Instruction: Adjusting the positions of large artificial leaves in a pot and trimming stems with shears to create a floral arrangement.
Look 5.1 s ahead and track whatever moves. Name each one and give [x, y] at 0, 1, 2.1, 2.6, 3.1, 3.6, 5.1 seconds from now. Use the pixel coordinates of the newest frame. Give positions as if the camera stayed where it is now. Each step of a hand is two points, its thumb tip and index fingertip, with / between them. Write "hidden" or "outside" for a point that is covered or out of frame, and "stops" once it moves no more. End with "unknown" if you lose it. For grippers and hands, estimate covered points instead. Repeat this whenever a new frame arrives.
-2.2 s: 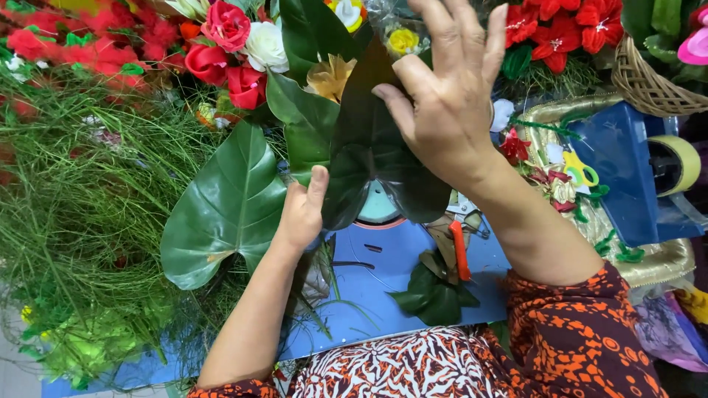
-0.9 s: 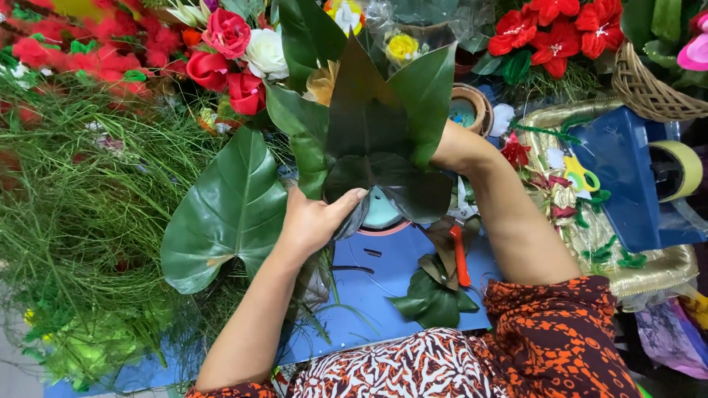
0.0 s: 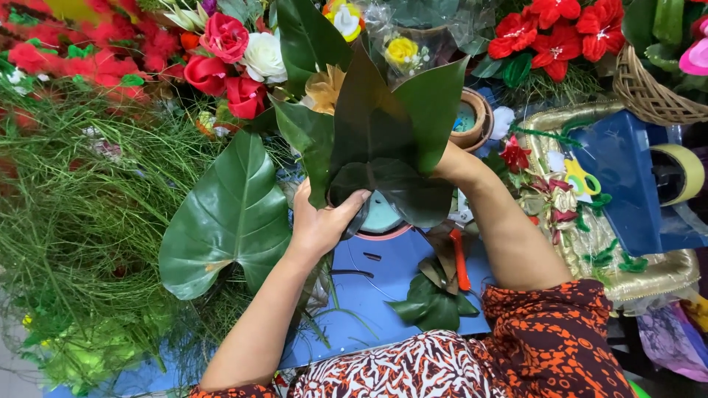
left hand: [368, 192]/[353, 173] [365, 188]/[350, 167] [342, 155]/[333, 154] [273, 168]/[286, 142] [300, 222]/[303, 195] [362, 239]/[351, 218] [331, 244]/[326, 221]
right hand: [447, 131]/[439, 129] [443, 144]/[437, 142] [424, 113]/[416, 110] [429, 130]/[421, 129] [471, 198]/[455, 176] [400, 236]/[401, 208] [407, 207]/[407, 186]

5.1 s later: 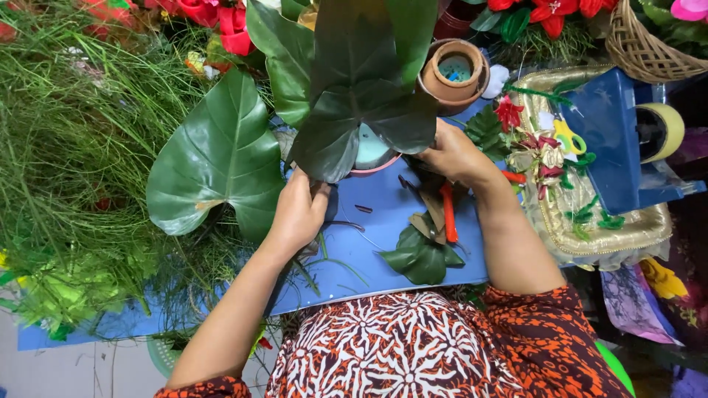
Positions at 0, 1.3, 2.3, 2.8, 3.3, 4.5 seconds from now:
large heart-shaped green leaf: [217, 158] [200, 178] [499, 186] [531, 163] [500, 148] [534, 121]
thin green stem: hidden hidden hidden hidden [161, 146] [154, 181]
left hand: [325, 186]/[320, 164] [148, 210]/[133, 190] [223, 194]/[181, 176] [202, 196]/[174, 183] [190, 170]/[173, 165] [211, 242]/[196, 201]
right hand: [402, 152]/[403, 133] [469, 97]/[461, 107] [509, 170]/[514, 153] [550, 129]/[557, 104] [523, 120]/[543, 81] [479, 180]/[479, 161]

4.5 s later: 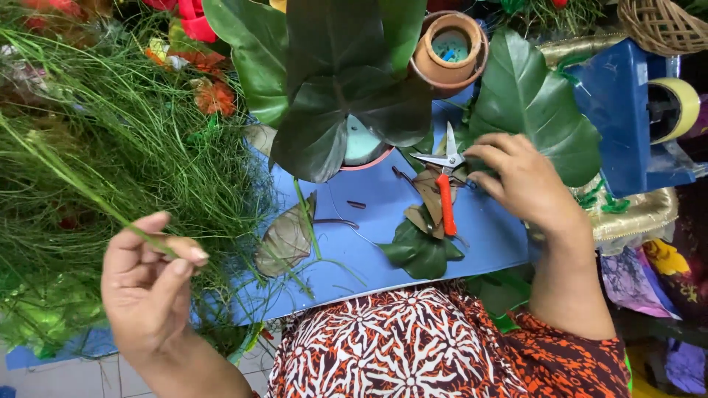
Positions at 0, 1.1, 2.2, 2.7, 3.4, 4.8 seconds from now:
large heart-shaped green leaf: [533, 105] [545, 101] [538, 109] [545, 122] stops
orange-handled pruning shears: [447, 172] [447, 172] [447, 172] [447, 172] [444, 180] [463, 214]
thin green stem: [105, 205] [92, 197] [158, 166] [159, 166] [162, 172] [168, 192]
left hand: [180, 265]/[158, 222] [185, 229]/[127, 175] [203, 189]/[195, 170] [205, 189]/[197, 170] [201, 197]/[188, 172] [214, 215]/[211, 190]
right hand: [474, 171]/[474, 150] [509, 155]/[487, 132] [587, 110]/[581, 97] [507, 148]/[513, 139] [451, 208]/[459, 156] [464, 234]/[450, 187]

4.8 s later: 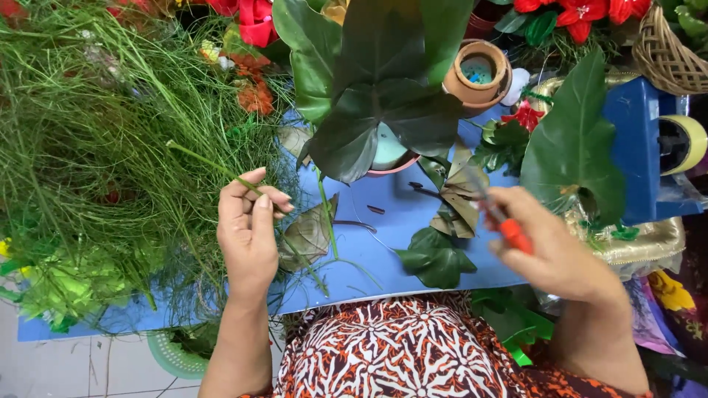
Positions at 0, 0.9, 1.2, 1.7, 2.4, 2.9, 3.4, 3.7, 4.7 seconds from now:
orange-handled pruning shears: [497, 216] [303, 210] [302, 210] [301, 194] [310, 200] [317, 191] [330, 200] [330, 201] [345, 204]
thin green stem: [225, 172] [252, 189] [258, 195] [254, 210] [282, 224] [242, 204] [170, 182] [179, 172] [212, 170]
left hand: [262, 198]/[261, 175] [268, 208]/[267, 196] [272, 209]/[270, 193] [277, 228]/[226, 184] [304, 253]/[267, 187] [283, 231]/[249, 180] [203, 182]/[200, 173] [211, 175]/[212, 169] [245, 175]/[246, 173]
right hand: [491, 240]/[478, 195] [309, 240]/[305, 220] [309, 236]/[315, 227] [309, 225]/[310, 205] [320, 228]/[319, 215] [320, 223]/[320, 208] [339, 230]/[338, 212] [341, 231]/[339, 215] [353, 232]/[350, 205]

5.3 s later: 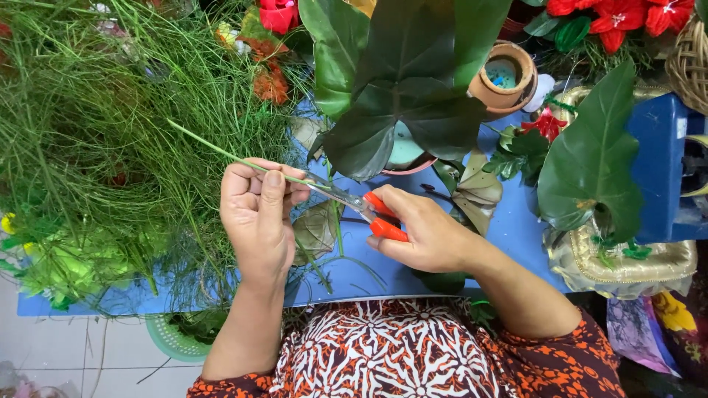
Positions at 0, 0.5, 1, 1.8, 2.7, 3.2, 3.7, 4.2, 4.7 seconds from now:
orange-handled pruning shears: [364, 208] [365, 210] [499, 205] [482, 188] [487, 213] stops
thin green stem: [236, 159] [246, 162] [237, 170] [431, 221] [590, 177] [618, 42] [461, 124] [463, 118] [474, 130]
left hand: [270, 170]/[272, 168] [275, 173]/[277, 172] [265, 173]/[273, 175] [417, 244]/[421, 240] [485, 313]/[522, 276] [507, 351]/[490, 349] [463, 253]/[473, 245] [407, 189]/[417, 163] [410, 189]/[418, 160]
right hand: [373, 237]/[369, 210] [380, 237]/[378, 219] [483, 238]/[493, 203] [479, 195]/[520, 165] [693, 203]/[636, 185] outside [453, 119]/[440, 121] [461, 112]/[448, 117] [464, 125]/[452, 128]

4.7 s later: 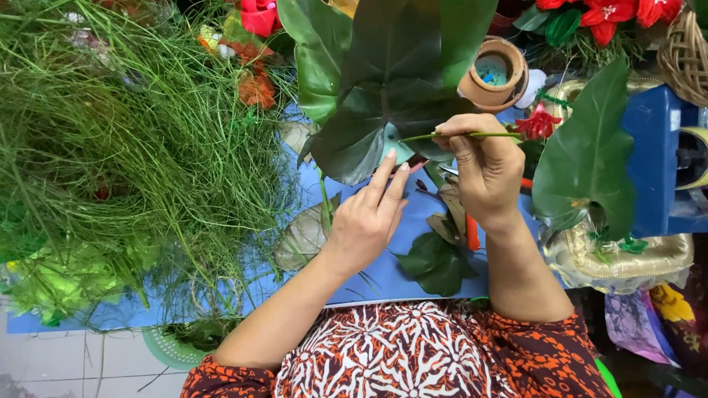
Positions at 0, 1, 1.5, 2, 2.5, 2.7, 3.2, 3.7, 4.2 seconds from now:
thin green stem: [461, 135] [445, 141] [448, 142] [445, 142] [451, 133] [450, 133] [448, 132] [443, 132] [443, 144]
right hand: [451, 130]/[440, 133] [431, 136]/[422, 137] [435, 134]/[428, 134] [434, 133]/[423, 134] [435, 125]/[425, 130] [434, 125]/[424, 130] [432, 126]/[421, 131] [431, 127]/[418, 127] [428, 132]/[417, 133]

